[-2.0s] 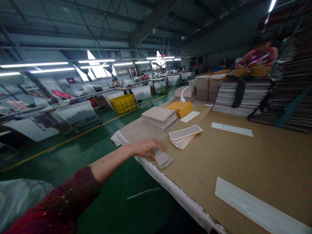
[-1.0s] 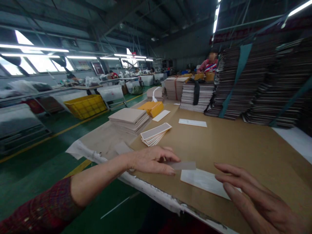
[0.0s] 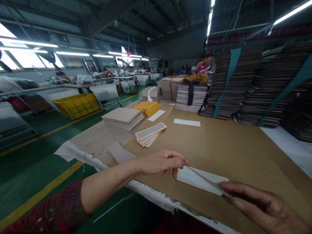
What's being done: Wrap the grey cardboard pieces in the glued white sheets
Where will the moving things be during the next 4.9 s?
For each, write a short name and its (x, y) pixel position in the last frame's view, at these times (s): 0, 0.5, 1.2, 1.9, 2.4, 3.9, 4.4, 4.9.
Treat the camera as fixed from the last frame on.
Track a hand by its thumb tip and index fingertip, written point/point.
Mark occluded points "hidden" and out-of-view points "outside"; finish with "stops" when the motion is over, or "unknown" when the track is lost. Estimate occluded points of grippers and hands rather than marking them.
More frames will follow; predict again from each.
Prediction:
grey cardboard strip: (209, 181) (223, 172) (199, 179) stops
left hand: (190, 162)/(190, 168) (185, 184)/(185, 152) (180, 183)/(182, 162) (181, 181)/(182, 164) (181, 179)/(183, 165) (180, 177)/(183, 168) stops
right hand: (229, 198)/(219, 188) (235, 190)/(231, 175) (213, 190)/(208, 177) (210, 188)/(205, 176) (210, 188)/(205, 176) (221, 190)/(214, 178) (222, 191)/(214, 179) (219, 195)/(214, 180)

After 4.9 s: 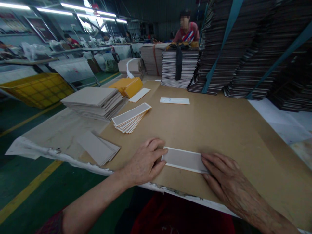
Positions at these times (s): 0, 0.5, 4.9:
grey cardboard strip: (185, 160) (189, 161) (131, 116)
white glued sheet: (185, 161) (189, 161) (131, 117)
left hand: (165, 162)/(169, 153) (166, 166)/(174, 159) (93, 164)/(110, 152)
right hand: (205, 174)/(201, 159) (214, 183)/(208, 162) unknown

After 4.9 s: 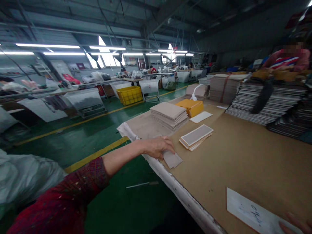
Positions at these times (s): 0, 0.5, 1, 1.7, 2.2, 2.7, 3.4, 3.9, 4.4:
grey cardboard strip: (170, 157) (168, 153) (199, 179) (265, 220) outside outside (280, 233) (276, 231) (273, 228)
white glued sheet with handwriting: hidden hidden hidden (292, 232) (292, 232) (282, 227) (275, 230) (272, 229) (271, 229)
left hand: (163, 160)/(176, 158) (161, 158)/(173, 153) (197, 189)/(208, 177) (248, 210)/(244, 202) outside/(282, 230) (240, 217)/(245, 195) (240, 219)/(246, 192) (242, 217)/(247, 195) (241, 214)/(247, 197)

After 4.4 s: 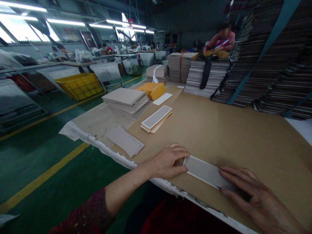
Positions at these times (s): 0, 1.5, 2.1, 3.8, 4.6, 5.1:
grey cardboard strip: (208, 173) (210, 173) (216, 176) (170, 120) (161, 114) (161, 114)
white glued sheet with handwriting: (207, 174) (209, 173) (217, 177) (170, 120) (161, 114) (161, 114)
left hand: (189, 173)/(194, 158) (187, 168)/(191, 162) (189, 170)/(193, 166) (149, 115)/(149, 113) (164, 127)/(157, 116) (162, 127)/(157, 117)
right hand: (223, 187)/(217, 173) (236, 198)/(230, 180) (259, 209)/(247, 185) (170, 123)/(176, 125) (165, 133)/(168, 128) (162, 121)/(163, 122)

